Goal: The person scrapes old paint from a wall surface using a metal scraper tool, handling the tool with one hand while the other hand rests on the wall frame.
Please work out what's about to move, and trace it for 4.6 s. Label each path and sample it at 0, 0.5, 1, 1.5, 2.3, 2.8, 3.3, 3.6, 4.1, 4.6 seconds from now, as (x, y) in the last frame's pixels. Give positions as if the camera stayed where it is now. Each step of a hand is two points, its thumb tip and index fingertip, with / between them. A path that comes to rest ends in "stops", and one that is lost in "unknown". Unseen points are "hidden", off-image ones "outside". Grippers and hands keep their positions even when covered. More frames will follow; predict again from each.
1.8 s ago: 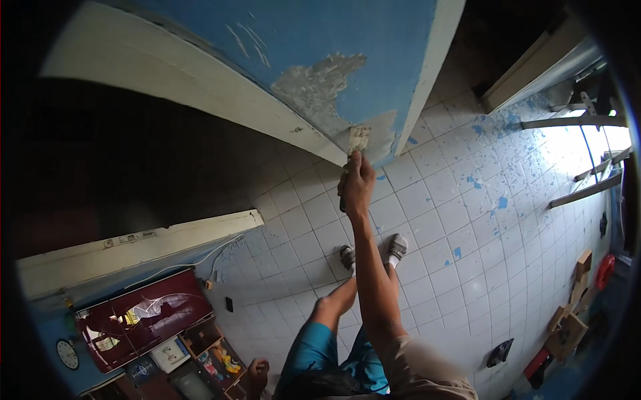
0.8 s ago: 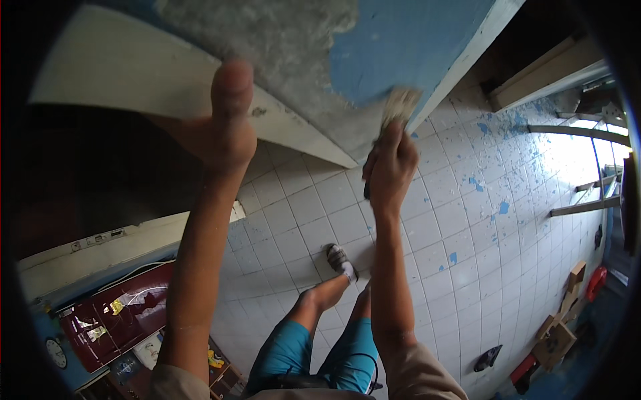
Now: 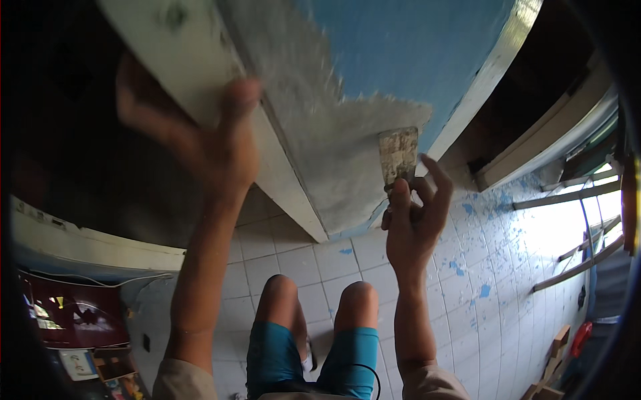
metal paint scraper: (400, 175) (376, 160) (376, 146) (379, 158) (375, 150) (358, 135) (358, 107) (358, 105) (345, 117) (354, 132)
left hand: (252, 73)/(134, 55) (282, 47)/(166, 38) (212, 70)/(163, 60) (218, 49)/(173, 43) (213, 61)/(176, 49) (210, 60)/(174, 55) (217, 57)/(177, 52) (215, 56)/(176, 52) (210, 62)/(178, 53) (217, 57)/(175, 59)
right hand: (399, 180)/(404, 170) (365, 169)/(371, 128) (357, 156)/(382, 102) (360, 153)/(391, 103) (358, 149)/(389, 98) (341, 156)/(359, 103) (337, 134)/(365, 77) (341, 137)/(365, 84) (330, 145)/(354, 86) (336, 143)/(362, 89)

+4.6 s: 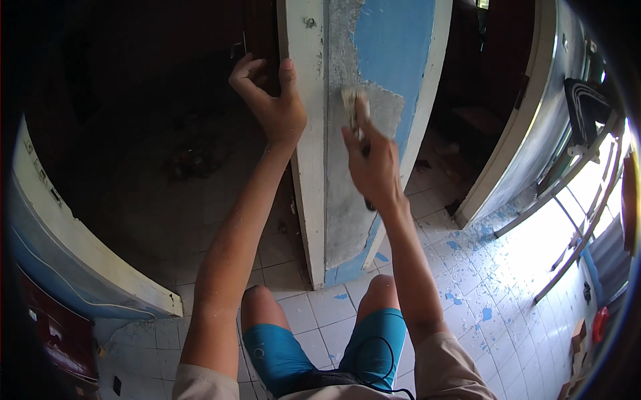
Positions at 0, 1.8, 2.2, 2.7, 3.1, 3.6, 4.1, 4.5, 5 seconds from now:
metal paint scraper: (358, 122) (368, 297) (369, 282) (391, 145) (393, 126) (389, 130) (390, 146) (399, 123) (399, 122)
right hand: (347, 127)/(360, 98) (371, 310)/(359, 305) (369, 294)/(371, 276) (384, 167)/(397, 134) (389, 148)/(397, 114) (384, 153)/(394, 120) (387, 159)/(393, 129) (396, 152)/(399, 128) (395, 149)/(398, 125)

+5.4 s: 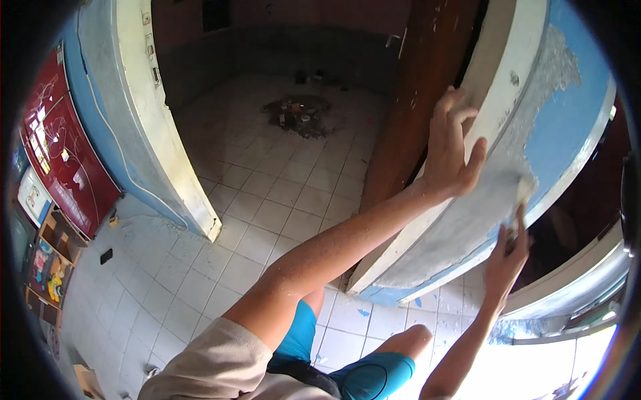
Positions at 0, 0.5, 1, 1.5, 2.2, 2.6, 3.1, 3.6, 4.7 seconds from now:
metal paint scraper: (520, 208) (513, 206) (512, 216) (499, 203) (504, 201) (501, 208) (513, 203) (409, 323) (452, 333)
left hand: (483, 142)/(465, 105) (481, 143)/(461, 103) (483, 149)/(465, 112) (468, 132)/(457, 105) (466, 132)/(455, 104) (469, 133)/(453, 102) (477, 142)/(461, 106) (486, 151)/(477, 111) (483, 150)/(469, 108)
right hand: (506, 220)/(519, 200) (496, 226)/(513, 201) (493, 232)/(511, 208) (488, 217)/(508, 193) (487, 224)/(504, 201) (491, 219)/(509, 195) (496, 220)/(515, 199) (409, 334)/(405, 317) (437, 344)/(444, 338)

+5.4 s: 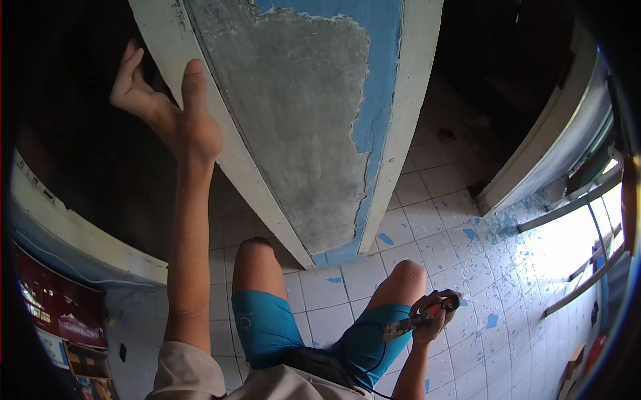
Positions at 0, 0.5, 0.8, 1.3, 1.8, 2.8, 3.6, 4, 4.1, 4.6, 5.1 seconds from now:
metal paint scraper: (413, 323) (388, 254) (346, 154) (322, 173) (306, 178) (301, 216) (332, 189) (309, 221) (337, 194) (334, 200) (375, 171)
left hand: (203, 62)/(140, 51) (219, 63)/(157, 46) (220, 61)/(159, 41) (212, 64)/(153, 47) (211, 64)/(155, 48) (207, 68)/(150, 53) (212, 66)/(155, 48) (202, 67)/(150, 54) (205, 65)/(154, 51) (204, 65)/(152, 51) (189, 68)/(138, 52)
right hand: (441, 309)/(440, 295) (293, 338)/(313, 305) (251, 241)/(288, 226) (262, 272)/(280, 265) (249, 270)/(279, 251) (265, 286)/(283, 285) (277, 268)/(291, 260) (271, 300)/(292, 284) (276, 288)/(301, 276) (278, 310)/(295, 290) (308, 290)/(325, 269)

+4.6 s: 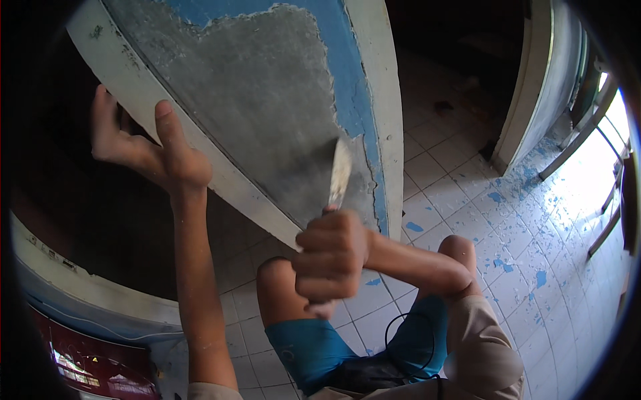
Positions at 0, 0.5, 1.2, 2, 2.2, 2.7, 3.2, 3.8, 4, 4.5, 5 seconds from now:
metal paint scraper: (335, 195) (369, 152) (338, 188) (331, 194) (330, 195) (336, 194) (345, 187) (323, 209) (334, 193) (313, 217) (314, 217)
left hand: (167, 99)/(117, 101) (154, 106)/(106, 106) (150, 104)/(103, 102) (156, 101)/(104, 100) (160, 100)/(109, 97) (171, 96)/(113, 95) (176, 103)/(115, 100) (166, 99)/(115, 97) stops
right hand: (306, 325)/(321, 300) (334, 296)/(347, 270) (303, 303)/(321, 285) (304, 293)/(323, 272) (301, 299)/(321, 274) (305, 296)/(324, 270) (308, 295)/(331, 273) (300, 305)/(320, 277) (308, 301)/(326, 271) (296, 304)/(312, 276) (302, 311)/(316, 281)

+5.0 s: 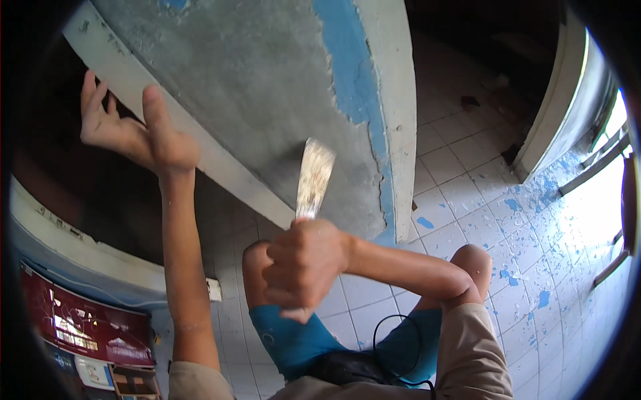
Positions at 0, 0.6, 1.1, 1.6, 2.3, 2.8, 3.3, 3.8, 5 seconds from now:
metal paint scraper: (309, 205) (316, 227) (309, 215) (301, 142) (271, 169) (210, 6) outside (278, 84) (204, 190)
left hand: (155, 81)/(104, 82) (151, 86)/(103, 87) (165, 89)/(112, 88) (173, 89)/(119, 85) (178, 87)/(138, 75) (186, 77)/(158, 60) (190, 68)/(150, 62) (193, 67)/(142, 67) (177, 58)/(142, 60)
right hand: (282, 303)/(302, 274) (284, 354)/(304, 319) (250, 325)/(285, 308) (240, 301)/(266, 279) outside unknown

